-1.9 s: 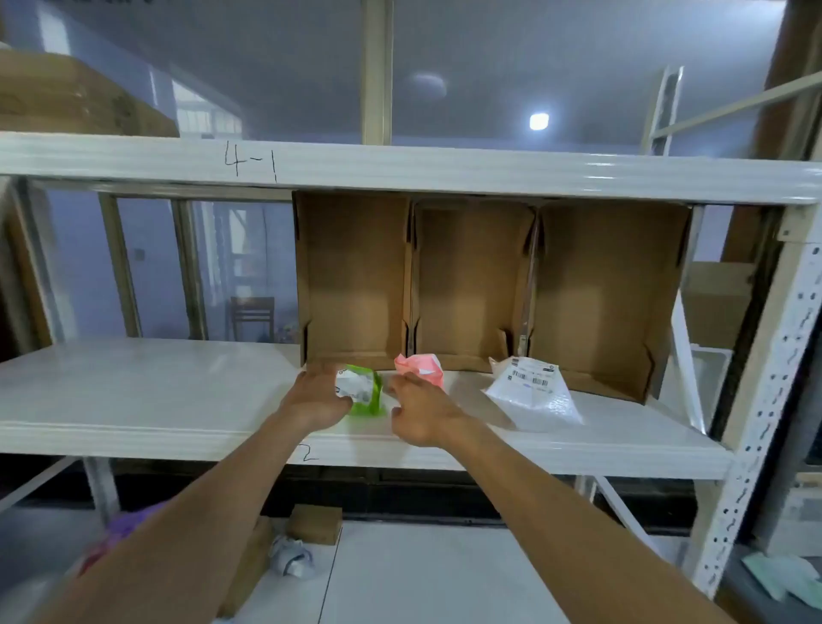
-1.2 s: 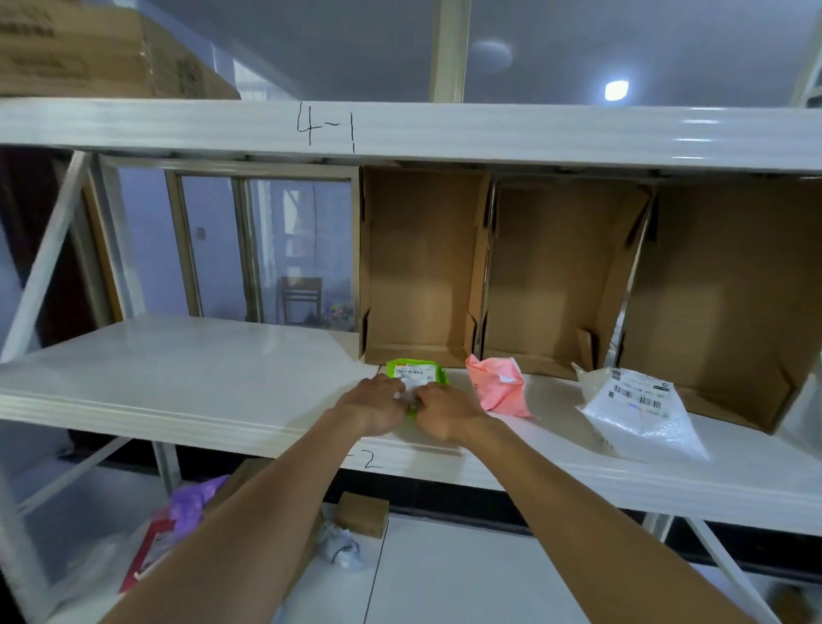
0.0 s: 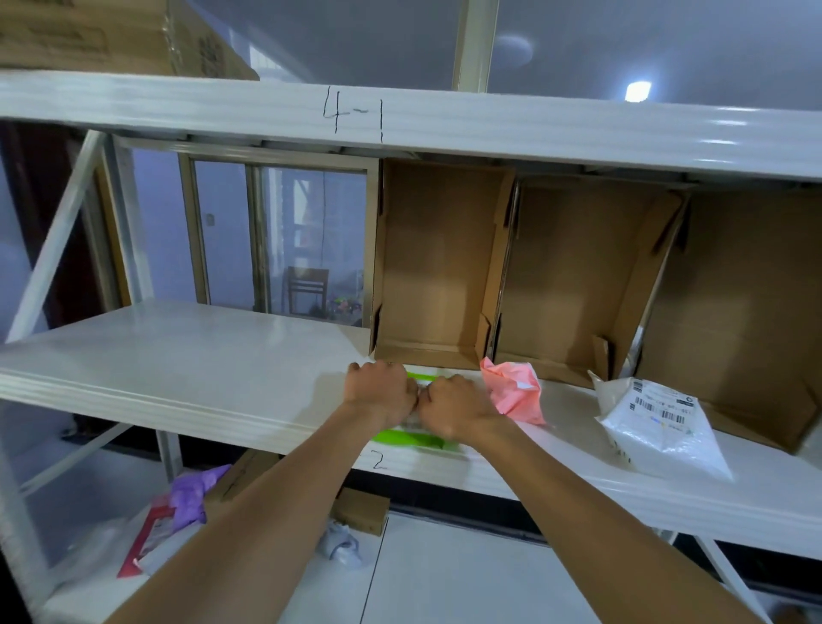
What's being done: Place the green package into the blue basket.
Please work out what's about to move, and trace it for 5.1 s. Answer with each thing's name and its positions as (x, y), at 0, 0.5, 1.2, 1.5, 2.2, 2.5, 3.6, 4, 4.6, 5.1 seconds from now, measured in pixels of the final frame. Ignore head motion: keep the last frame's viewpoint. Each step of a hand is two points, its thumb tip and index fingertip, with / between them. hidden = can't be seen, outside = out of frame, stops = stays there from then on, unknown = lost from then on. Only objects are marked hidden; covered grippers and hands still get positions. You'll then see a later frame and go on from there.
green package: (414, 412) (424, 402) (448, 424) stops
pink package: (514, 391) (514, 391) (510, 390) (505, 365) (493, 431) (493, 412) (504, 415) (500, 420) (500, 419) (493, 413)
left hand: (407, 378)/(392, 384) (416, 396)/(406, 375) (471, 379)/(456, 362) (471, 376)/(473, 345) (470, 421)/(468, 428) (461, 388)/(471, 388) (488, 400)/(490, 380) (491, 421)/(494, 392) (492, 437)/(498, 408) (491, 432)/(482, 404)
right hand: (427, 397)/(431, 408) (424, 404)/(435, 384) (514, 401)/(515, 385) (533, 390)/(508, 364) (511, 401)/(495, 375) (525, 374)/(517, 376) (517, 407)/(516, 432) (516, 399)/(502, 398) (515, 400)/(511, 411) (493, 421)/(487, 424)

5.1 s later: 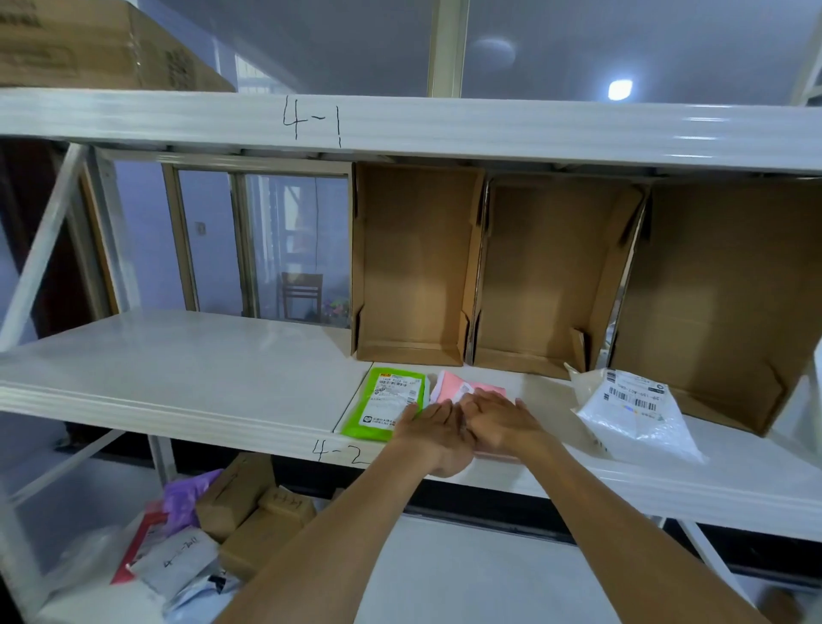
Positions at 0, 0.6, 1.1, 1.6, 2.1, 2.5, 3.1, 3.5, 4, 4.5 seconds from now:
green package: (387, 404) (387, 404) (387, 404) (399, 414) (374, 429) (361, 435) (424, 360) (470, 397) hidden hidden
pink package: (469, 407) (473, 414) (487, 416) (473, 420) (393, 385) (383, 397) (443, 362) (462, 385) (514, 503) outside
left hand: (465, 425)/(458, 398) (470, 432)/(459, 399) (498, 449)/(488, 413) (392, 401)/(379, 382) (339, 407)/(346, 386) (359, 406)/(362, 402) (414, 382)/(400, 357) (429, 374)/(432, 367) (467, 465)/(464, 456) outside
right hand: (469, 414)/(465, 418) (456, 393)/(453, 401) (501, 410)/(526, 406) (483, 415)/(493, 415) (402, 382)/(423, 379) (391, 398)/(413, 398) (442, 378)/(460, 356) (464, 394)/(460, 371) (515, 499)/(513, 475) outside

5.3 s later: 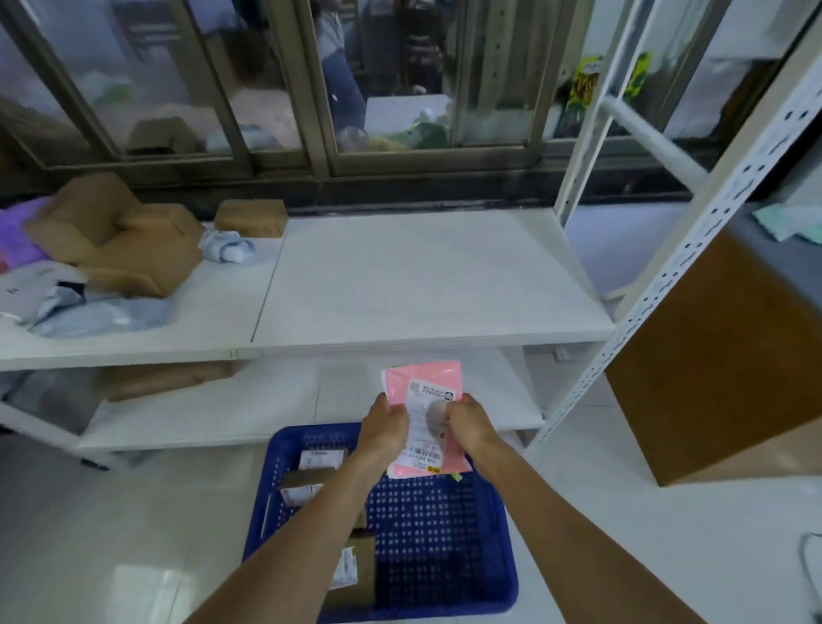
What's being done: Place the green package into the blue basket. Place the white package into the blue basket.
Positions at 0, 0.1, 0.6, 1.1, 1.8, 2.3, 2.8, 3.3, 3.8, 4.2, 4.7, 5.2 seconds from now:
pink package: (425, 419) (427, 446) (439, 498) (438, 488) (442, 489) stops
left hand: (400, 408)/(411, 410) (404, 423)/(413, 425) (425, 475)/(433, 476) (428, 479)/(437, 477) (434, 475)/(434, 471) (440, 483)/(448, 480) (422, 439)/(425, 451) (459, 178)/(465, 205) unknown
right hand: (450, 419)/(439, 416) (449, 438)/(440, 435) (453, 480)/(453, 476) (450, 478)/(459, 473) (458, 480)/(463, 474) (453, 485)/(454, 484) (454, 445)/(451, 452) (519, 203)/(517, 218) unknown

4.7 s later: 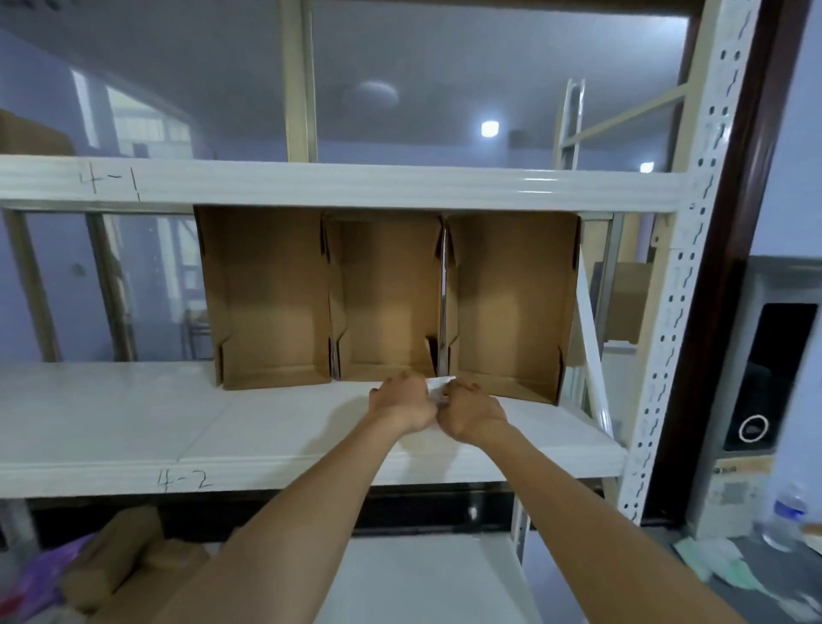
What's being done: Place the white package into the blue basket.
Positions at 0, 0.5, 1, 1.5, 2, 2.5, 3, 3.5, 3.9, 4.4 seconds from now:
white padded package: (438, 398) (436, 416) (434, 416) (434, 420) (436, 423) (432, 407) (426, 370) (429, 366) (419, 439) (403, 604)
left hand: (429, 400)/(426, 399) (433, 410)/(425, 400) (432, 417)/(426, 399) (431, 421)/(426, 404) (428, 420)/(403, 396) (387, 403)/(382, 395) (371, 400)/(375, 401) (370, 396)/(370, 381) (367, 465)/(358, 450) outside
right hand: (444, 408)/(445, 397) (435, 424)/(433, 421) (438, 416)/(442, 398) (437, 421)/(441, 407) (448, 414)/(473, 408) (463, 394)/(465, 381) (459, 393)/(453, 399) (471, 394)/(458, 380) (449, 475)/(443, 466) outside

